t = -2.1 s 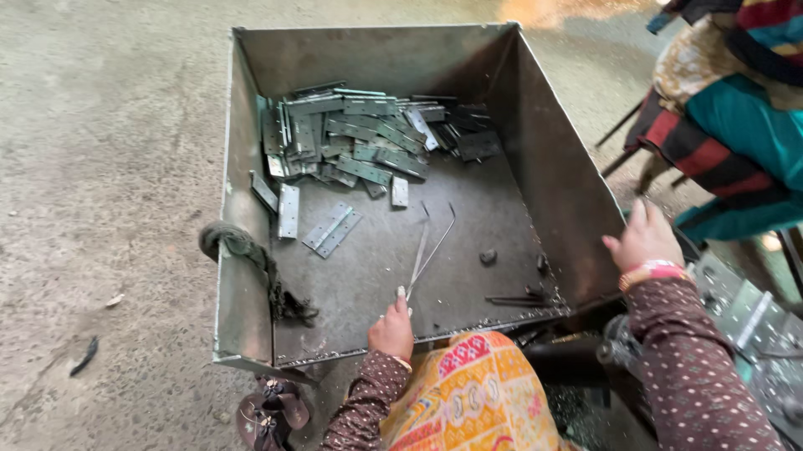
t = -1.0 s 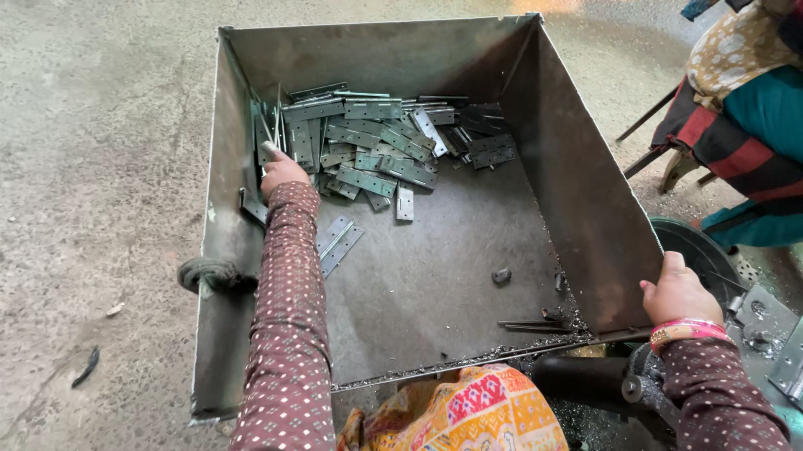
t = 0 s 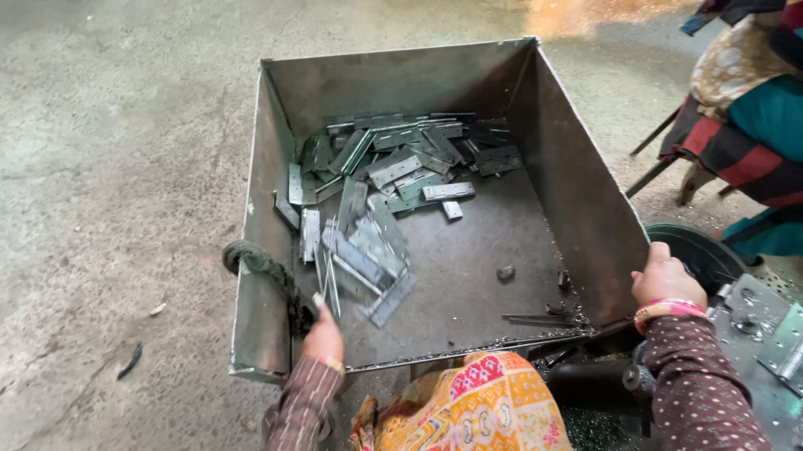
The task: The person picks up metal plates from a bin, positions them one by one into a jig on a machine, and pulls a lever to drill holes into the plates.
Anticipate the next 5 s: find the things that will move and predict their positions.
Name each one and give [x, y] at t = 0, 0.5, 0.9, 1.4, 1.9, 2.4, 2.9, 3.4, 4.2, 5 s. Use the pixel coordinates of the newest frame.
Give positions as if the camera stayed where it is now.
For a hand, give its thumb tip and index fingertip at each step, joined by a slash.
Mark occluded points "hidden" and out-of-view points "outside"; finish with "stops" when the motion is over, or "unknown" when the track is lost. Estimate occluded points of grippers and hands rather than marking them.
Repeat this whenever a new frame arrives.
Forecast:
bent wire hook tool: [326, 278] [365, 147] [392, 139] [377, 185] [415, 275] [433, 132] [446, 172] [431, 272] [487, 202] [367, 131]
pile of steel hinge plates: [383, 194] [388, 200] [380, 198] [385, 225] [392, 238] [398, 229] [392, 221] [404, 248] [393, 231] [417, 254]
left hand: [325, 326]/[313, 300] [367, 208]/[352, 190] [406, 186]/[385, 160] [373, 242]/[362, 213] [380, 337]/[388, 299] [434, 178]/[418, 155] [443, 211]/[429, 182] [391, 335]/[400, 296] [484, 233]/[472, 225] [359, 186]/[347, 153]
right hand: [635, 272]/[660, 257] [632, 273]/[655, 257] [632, 276]/[653, 254] [628, 273]/[649, 257] [626, 271]/[646, 257] [626, 274]/[645, 257] [620, 275]/[638, 254] [619, 275]/[637, 260] [619, 274]/[634, 256] [633, 275]/[653, 254]

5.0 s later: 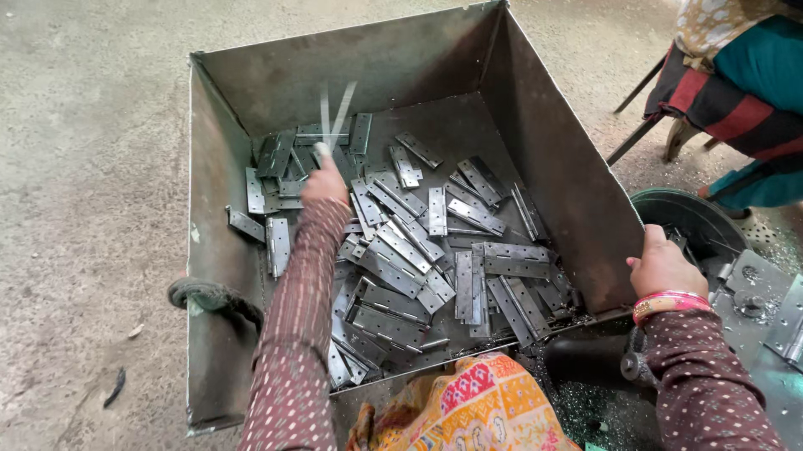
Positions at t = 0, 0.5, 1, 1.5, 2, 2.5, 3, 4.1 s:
bent wire hook tool: [333, 120] [314, 190] [286, 287] [280, 169] [334, 232] [391, 158] [409, 293] [347, 181]
pile of steel hinge plates: [401, 251] [395, 258] [393, 271] [405, 253] [403, 263] [412, 254] [406, 272] [400, 276]
left hand: [331, 182]/[313, 147] [309, 241]/[294, 216] [283, 351]/[268, 316] [307, 213]/[275, 187] [335, 315]/[319, 270] [395, 221]/[374, 188] [379, 345]/[387, 303] [326, 253]/[322, 219]
right hand: [630, 259]/[650, 235] [625, 255]/[647, 234] [627, 257]/[646, 243] [633, 257]/[651, 235] [627, 257]/[648, 236] [629, 255]/[645, 236] [625, 252]/[640, 240] [623, 254]/[636, 243]

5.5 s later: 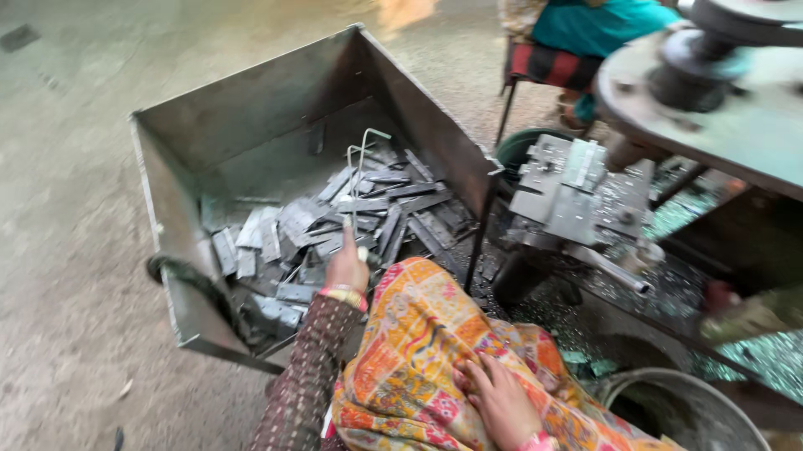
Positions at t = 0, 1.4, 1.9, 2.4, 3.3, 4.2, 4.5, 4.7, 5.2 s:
bent wire hook tool: [359, 175] [458, 124] stops
steel hinge plate: hidden [348, 250] [360, 239] [560, 215] [584, 220] [586, 219] [584, 214] [583, 218] [588, 202]
metal drill lever handle: [615, 271] [615, 271] [615, 271] [599, 293] [592, 313] [577, 333] [598, 300] [586, 328] [580, 336]
left hand: [358, 258]/[344, 224] [332, 263]/[331, 246] [348, 244]/[343, 225] [546, 212]/[534, 193] [579, 244]/[572, 229] [576, 249]/[569, 232] [578, 238]/[569, 229] [570, 259]/[565, 242] [573, 235]/[568, 224]
right hand: [473, 400]/[470, 363] [472, 381]/[479, 359] [563, 288]/[568, 275] [595, 303]/[615, 316] [587, 334]/[601, 343] [568, 356]/[587, 362] [591, 323]/[611, 325] [581, 342]/[603, 349] [572, 354]/[590, 362]

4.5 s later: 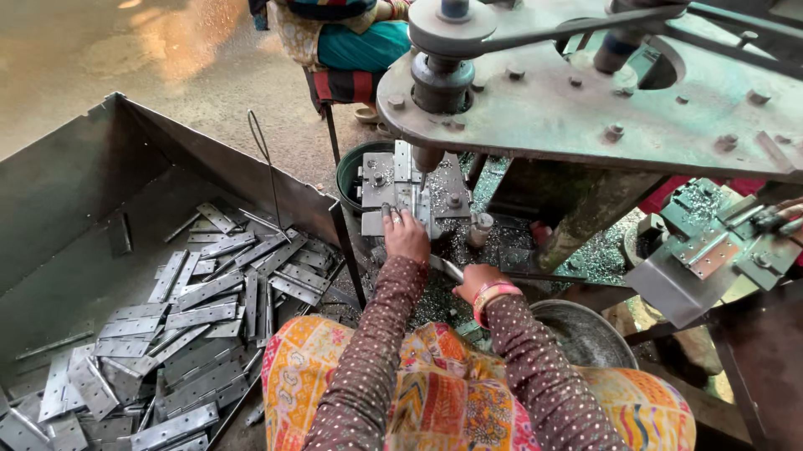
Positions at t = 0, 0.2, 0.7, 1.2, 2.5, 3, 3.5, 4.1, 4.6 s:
steel hinge plate: [413, 207] [413, 211] [411, 196] [410, 182] [423, 218] [410, 213] [413, 212] [414, 211] [413, 197]
metal drill lever handle: [454, 272] [454, 300] [454, 308] [451, 306] [452, 281] [453, 272] [453, 295] stops
left hand: [417, 229]/[407, 224] [418, 249]/[409, 236] [411, 228]/[404, 220] [415, 226]/[409, 216] [420, 225]/[413, 224] [416, 242]/[401, 216] [414, 242]/[404, 238] [413, 240]/[407, 229] [411, 231]/[405, 223]
right hand: [457, 293]/[471, 287] [455, 314]/[473, 310] [455, 326]/[471, 325] [454, 323]/[469, 319] [464, 258]/[480, 253] [459, 262]/[472, 258] [453, 316]/[469, 311] [457, 308]/[470, 308] [454, 319]/[469, 314]

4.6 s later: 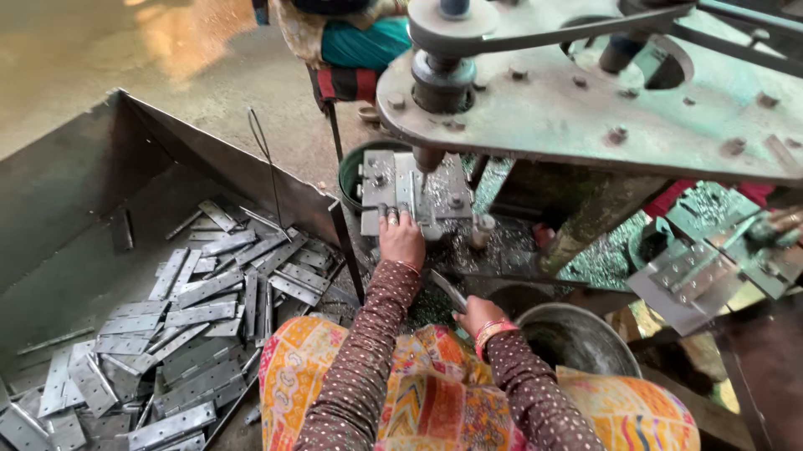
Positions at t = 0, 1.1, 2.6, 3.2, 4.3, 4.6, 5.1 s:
steel hinge plate: [413, 194] [403, 169] [403, 169] [403, 169] [403, 169] hidden hidden
steel hinge plate: hidden hidden [414, 224] [408, 206] [405, 198] [399, 195] [397, 185]
metal drill lever handle: [454, 296] [457, 294] [449, 281] [446, 280] [444, 277] [440, 295] [433, 298]
left hand: [411, 228]/[405, 220] [356, 223]/[354, 225] [424, 250]/[415, 227] [414, 235]/[402, 226] [412, 226]/[400, 217] [404, 222]/[394, 218] [401, 210]/[397, 195]
right hand: [454, 316]/[470, 312] [461, 312]/[480, 311] [447, 304]/[463, 299] [450, 299]/[466, 295] [447, 304]/[462, 300] [445, 318]/[455, 317] [440, 318]/[449, 318]

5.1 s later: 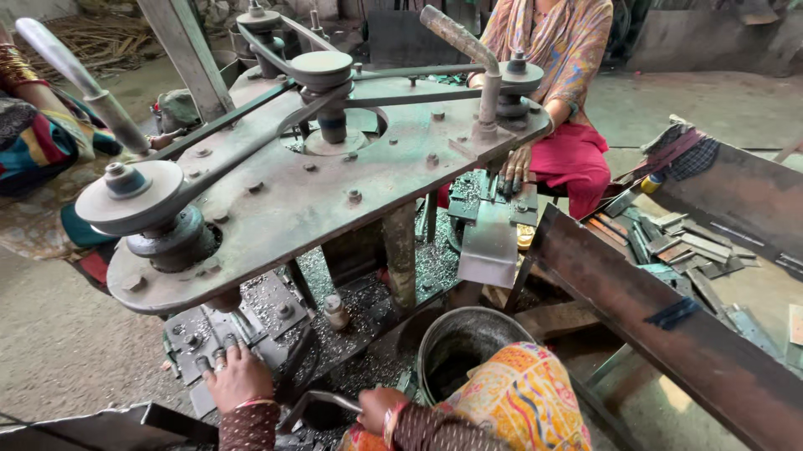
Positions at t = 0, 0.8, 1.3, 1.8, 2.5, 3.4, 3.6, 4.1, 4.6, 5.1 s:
steel hinge plate: [235, 332] [241, 339] [234, 322] [238, 321] [243, 335] [258, 347] [258, 346] [253, 341] [250, 330] [247, 321]
metal drill lever handle: [344, 403] [328, 392] [337, 384] [348, 388] [333, 382] [342, 383] [334, 374] [335, 375] [344, 379] [349, 380]
left hand: [254, 352]/[242, 340] [248, 359]/[248, 352] [248, 353]/[244, 351] [250, 340]/[242, 332] [268, 348]/[257, 347] [285, 363]/[261, 357] [284, 368]/[268, 366] [270, 368]/[263, 366] [267, 352]/[256, 346] [270, 353]/[263, 350]
right hand: [361, 418]/[370, 410] [354, 409]/[359, 402] [353, 403]/[361, 386] [349, 399]/[367, 386] [333, 357]/[346, 344] [356, 402]/[366, 384] [355, 394]/[363, 380] [356, 390]/[366, 378] [359, 396]/[370, 382] [362, 401]/[376, 385]

